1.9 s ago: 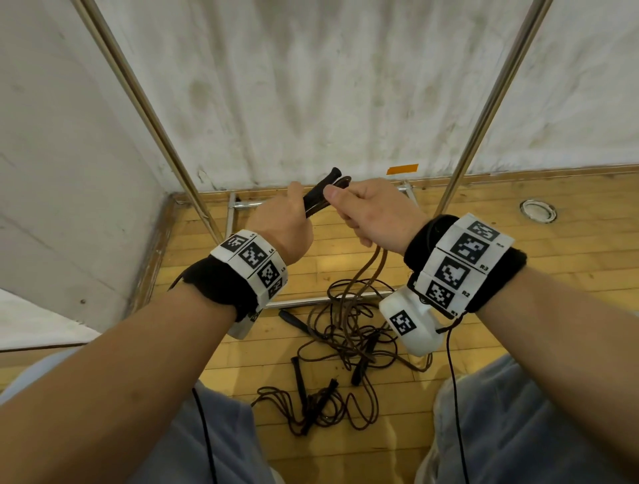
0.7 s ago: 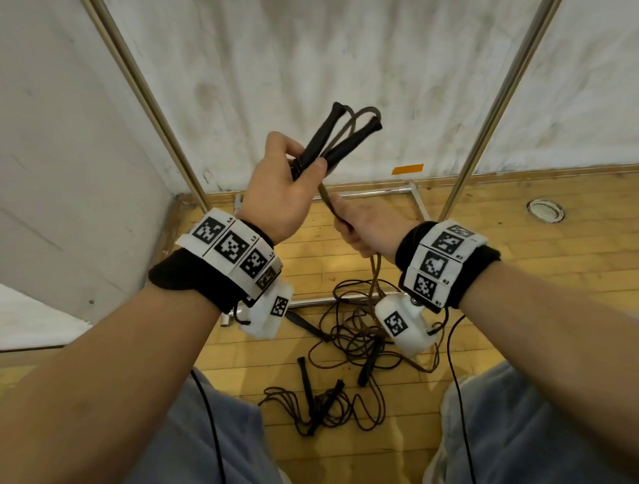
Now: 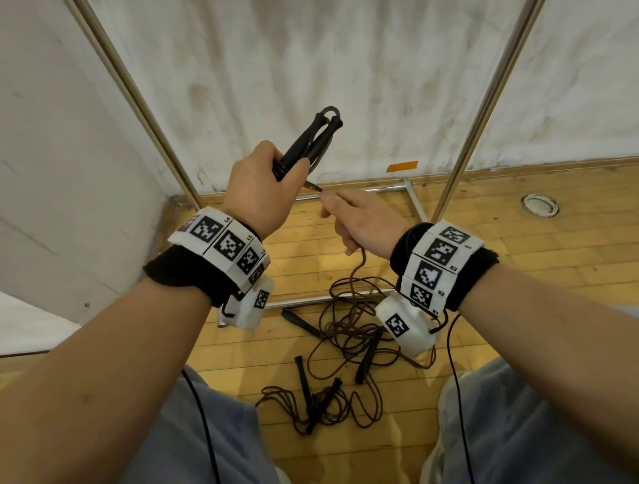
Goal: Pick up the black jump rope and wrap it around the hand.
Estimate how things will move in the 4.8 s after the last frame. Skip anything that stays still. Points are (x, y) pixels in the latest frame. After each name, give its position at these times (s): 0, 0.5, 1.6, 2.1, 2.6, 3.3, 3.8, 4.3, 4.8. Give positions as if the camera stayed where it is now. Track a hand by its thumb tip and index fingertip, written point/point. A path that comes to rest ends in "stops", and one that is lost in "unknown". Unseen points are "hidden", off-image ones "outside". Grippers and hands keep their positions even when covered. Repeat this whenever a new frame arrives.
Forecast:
black-handled jump rope with dark brown cord: (305, 152) (305, 143) (302, 173) (313, 193) (346, 217) (330, 161) (314, 142) (304, 123) (323, 123)
left hand: (303, 156)/(286, 169) (300, 149)/(287, 158) (292, 177)/(280, 177) (315, 206)/(293, 198) (336, 222)/(328, 216) (315, 165)/(311, 178) (301, 147)/(302, 157) (289, 129)/(294, 141) (304, 128)/(304, 140)
right hand: (321, 191)/(322, 220) (324, 196)/(327, 214) (330, 179)/(347, 211) (328, 195)/(328, 215) (347, 165)/(365, 181) (326, 174)/(336, 210) (324, 193)/(323, 208) (314, 189)/(304, 200) (311, 191)/(310, 208)

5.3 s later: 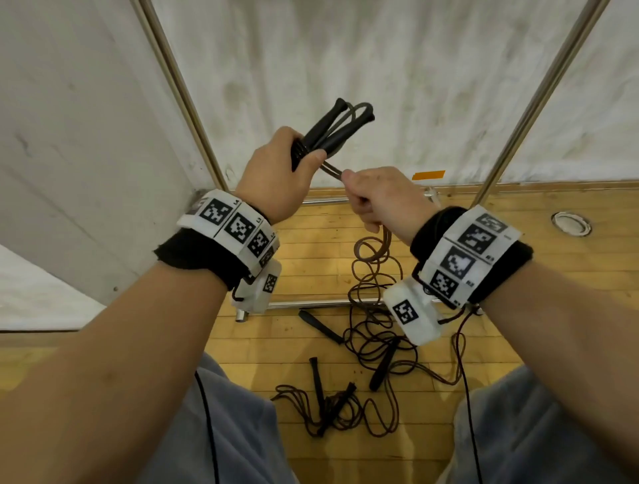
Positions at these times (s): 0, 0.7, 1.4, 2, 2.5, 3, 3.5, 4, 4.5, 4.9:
black-handled jump rope with dark brown cord: (323, 138) (342, 181) (341, 200) (386, 228) (386, 207) (343, 126) (380, 114) (313, 109) (317, 150) (321, 169)
left hand: (320, 144)/(305, 140) (332, 186)/(316, 184) (330, 206)/(317, 208) (379, 237)/(368, 230) (384, 215)/(371, 213) (337, 131)/(327, 129) (367, 120)/(357, 142) (317, 118)/(300, 111) (322, 164)/(297, 154) (325, 175)/(308, 167)
right hand: (342, 169)/(361, 200) (384, 166)/(408, 207) (399, 165)/(393, 190) (416, 141)/(413, 176) (395, 173)/(414, 201) (342, 188)/(351, 213) (334, 183)/(337, 188) (355, 170)/(350, 200) (352, 178)/(371, 214) (371, 178)/(375, 203)

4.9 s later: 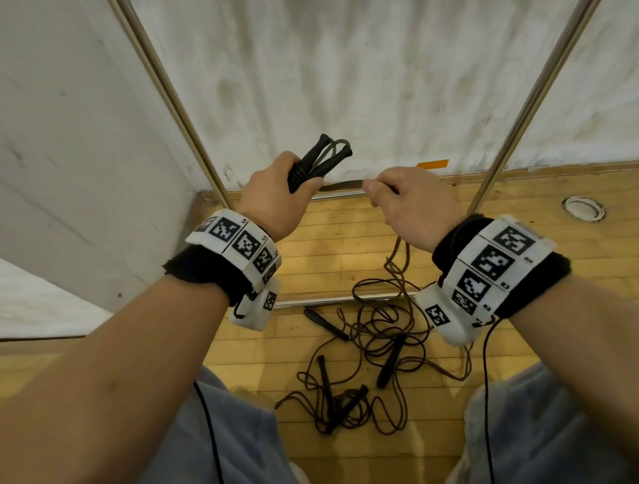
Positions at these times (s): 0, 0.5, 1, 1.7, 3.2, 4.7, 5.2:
black-handled jump rope with dark brown cord: (313, 168) (324, 182) (367, 214) (371, 145) (304, 136) (389, 223) (365, 166)
left hand: (318, 173)/(301, 166) (326, 188)/(304, 187) (369, 226)/(348, 218) (382, 163)/(351, 141) (309, 143)/(288, 124) (390, 233)/(379, 224) (378, 174)/(362, 176)
right hand: (364, 175)/(370, 201) (363, 177)/(379, 215) (381, 152)/(382, 177) (378, 154)/(381, 179) (363, 169)/(371, 204) (390, 162)/(404, 185) (374, 171)/(380, 202)

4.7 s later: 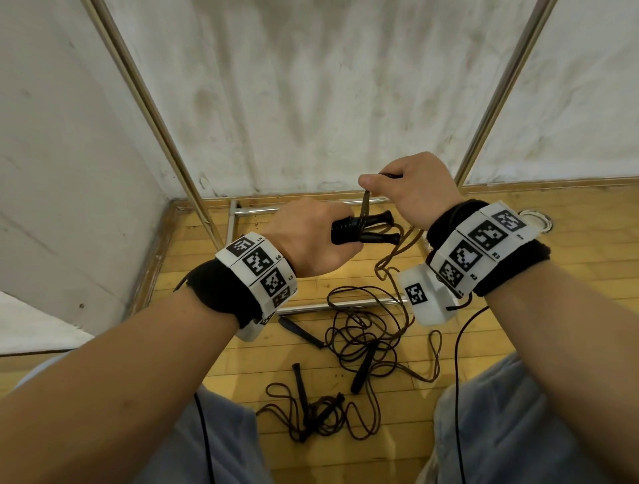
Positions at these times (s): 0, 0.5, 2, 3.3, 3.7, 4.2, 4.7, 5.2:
black-handled jump rope with dark brown cord: (359, 228) (337, 174) (303, 166) (357, 229) (355, 204) (316, 158) (303, 142) (293, 146)
left hand: (361, 237)/(351, 229) (348, 181)/(334, 183) (311, 172)/(296, 157) (364, 238)/(345, 230) (362, 215)/(344, 199) (320, 153)/(307, 156) (302, 139)/(300, 139) (301, 150)/(297, 143)
right hand: (360, 171)/(373, 193) (346, 180)/(351, 208) (333, 186)/(328, 208) (350, 175)/(367, 196) (342, 177)/(353, 202) (320, 197)/(317, 205) (323, 185)/(319, 194) (336, 169)/(339, 204)

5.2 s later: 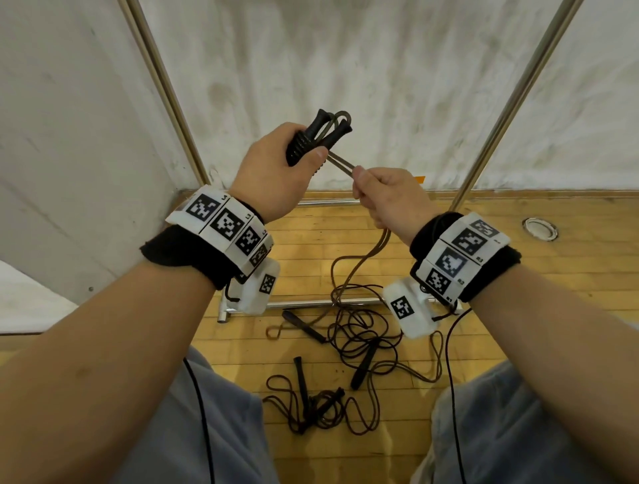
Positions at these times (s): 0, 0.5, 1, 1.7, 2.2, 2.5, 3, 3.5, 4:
black-handled jump rope with dark brown cord: (313, 140) (316, 159) (333, 198) (371, 227) (333, 160) (341, 168) (308, 149) (311, 169) (313, 163)
left hand: (321, 144)/(317, 137) (322, 169)/(303, 159) (332, 210)/(321, 198) (381, 234)/(362, 230) (341, 153)/(334, 164) (348, 161)/(345, 165) (318, 145)/(314, 143) (321, 169)/(314, 174) (321, 164)/(313, 165)
right hand: (354, 164)/(355, 199) (345, 175)/(355, 214) (366, 173)/(364, 200) (375, 164)/(376, 196) (355, 172)/(343, 190) (340, 203)/(332, 218) (356, 186)/(357, 190) (356, 190)/(368, 203) (369, 175)/(387, 200)

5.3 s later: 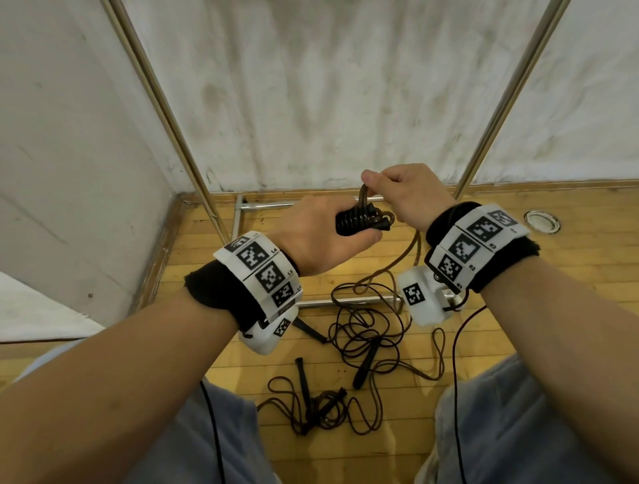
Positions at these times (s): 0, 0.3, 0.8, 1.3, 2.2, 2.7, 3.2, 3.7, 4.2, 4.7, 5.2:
black-handled jump rope with dark brown cord: (359, 220) (334, 180) (297, 164) (300, 176) (359, 237) (338, 185) (327, 170) (324, 180) (284, 161) (308, 183) (320, 182)
left hand: (379, 230)/(361, 231) (353, 184)/(336, 184) (310, 157)/(296, 154) (306, 178)/(283, 176) (381, 248)/(361, 248) (360, 191)/(329, 201) (337, 151)/(324, 164) (329, 139)/(323, 169) (295, 131)/(285, 149) (321, 187)/(297, 184) (330, 179)/(311, 190)
right hand: (362, 166)/(367, 195) (348, 185)/(351, 216) (336, 196)/(335, 219) (333, 204)/(342, 225) (352, 169)/(360, 199) (356, 188)/(344, 202) (330, 191)/(324, 206) (333, 171)/(352, 206) (337, 189)/(329, 210) (342, 184)/(345, 213) (348, 178)/(346, 207)

